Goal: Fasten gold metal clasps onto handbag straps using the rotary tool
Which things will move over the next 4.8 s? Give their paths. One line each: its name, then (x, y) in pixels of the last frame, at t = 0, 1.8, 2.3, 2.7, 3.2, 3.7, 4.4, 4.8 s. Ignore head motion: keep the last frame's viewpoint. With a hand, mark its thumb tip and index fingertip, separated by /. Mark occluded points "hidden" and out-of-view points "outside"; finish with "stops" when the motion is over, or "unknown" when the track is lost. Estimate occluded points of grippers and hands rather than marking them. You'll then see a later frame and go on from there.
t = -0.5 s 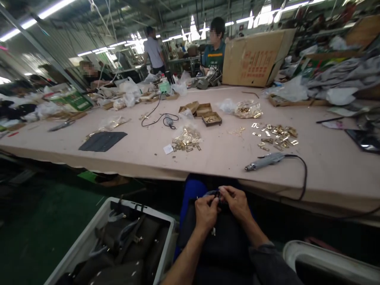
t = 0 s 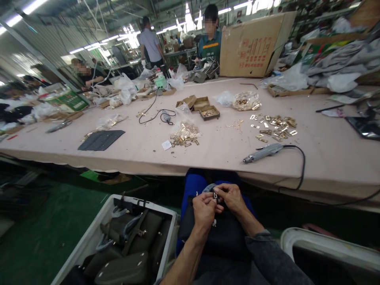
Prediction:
dark leather handbag: (214, 230) hidden hidden hidden (212, 225) stops
gold clasp backing frame: hidden (192, 143) (198, 156) (205, 168) (214, 188) stops
right hand: (214, 189)/(214, 191) (196, 144)/(194, 144) unknown

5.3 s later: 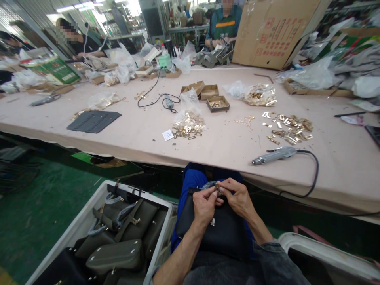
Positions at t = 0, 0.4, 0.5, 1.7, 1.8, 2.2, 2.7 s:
dark leather handbag: (214, 226) (214, 227) (214, 228) (223, 210) (224, 211) (224, 208) (220, 205)
right hand: (221, 187)/(217, 186) (222, 189)/(216, 186) (222, 192)/(217, 190) (273, 149)/(295, 155) (273, 149)/(295, 156) (242, 139)/(253, 130) (266, 142)/(284, 145)

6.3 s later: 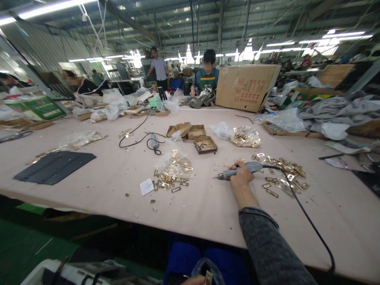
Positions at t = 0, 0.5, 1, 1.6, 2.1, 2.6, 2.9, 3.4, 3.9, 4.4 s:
grey corded rotary tool: (240, 170) (240, 171) (267, 179) outside outside outside outside outside (266, 206) (251, 200)
right hand: (237, 161)/(242, 165) (237, 160)/(242, 165) (260, 165)/(266, 170) outside outside outside outside outside (267, 190)/(274, 200) (254, 186)/(257, 195)

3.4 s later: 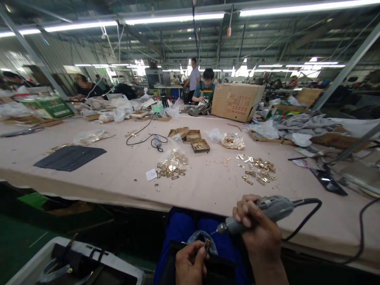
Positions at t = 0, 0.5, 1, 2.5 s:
grey corded rotary tool: (259, 215) (240, 185) (230, 183) (236, 188)
dark leather handbag: (211, 272) (211, 264) (206, 261) (206, 265)
gold clasp backing frame: (207, 245) (205, 239) (202, 235) (202, 236)
left hand: (207, 246)/(208, 249) (205, 243)/(207, 241) (201, 237)/(204, 236) (202, 237)/(203, 236)
right hand: (250, 205)/(251, 201) (240, 174)/(245, 181) (233, 173)/(235, 179) (235, 180)/(241, 185)

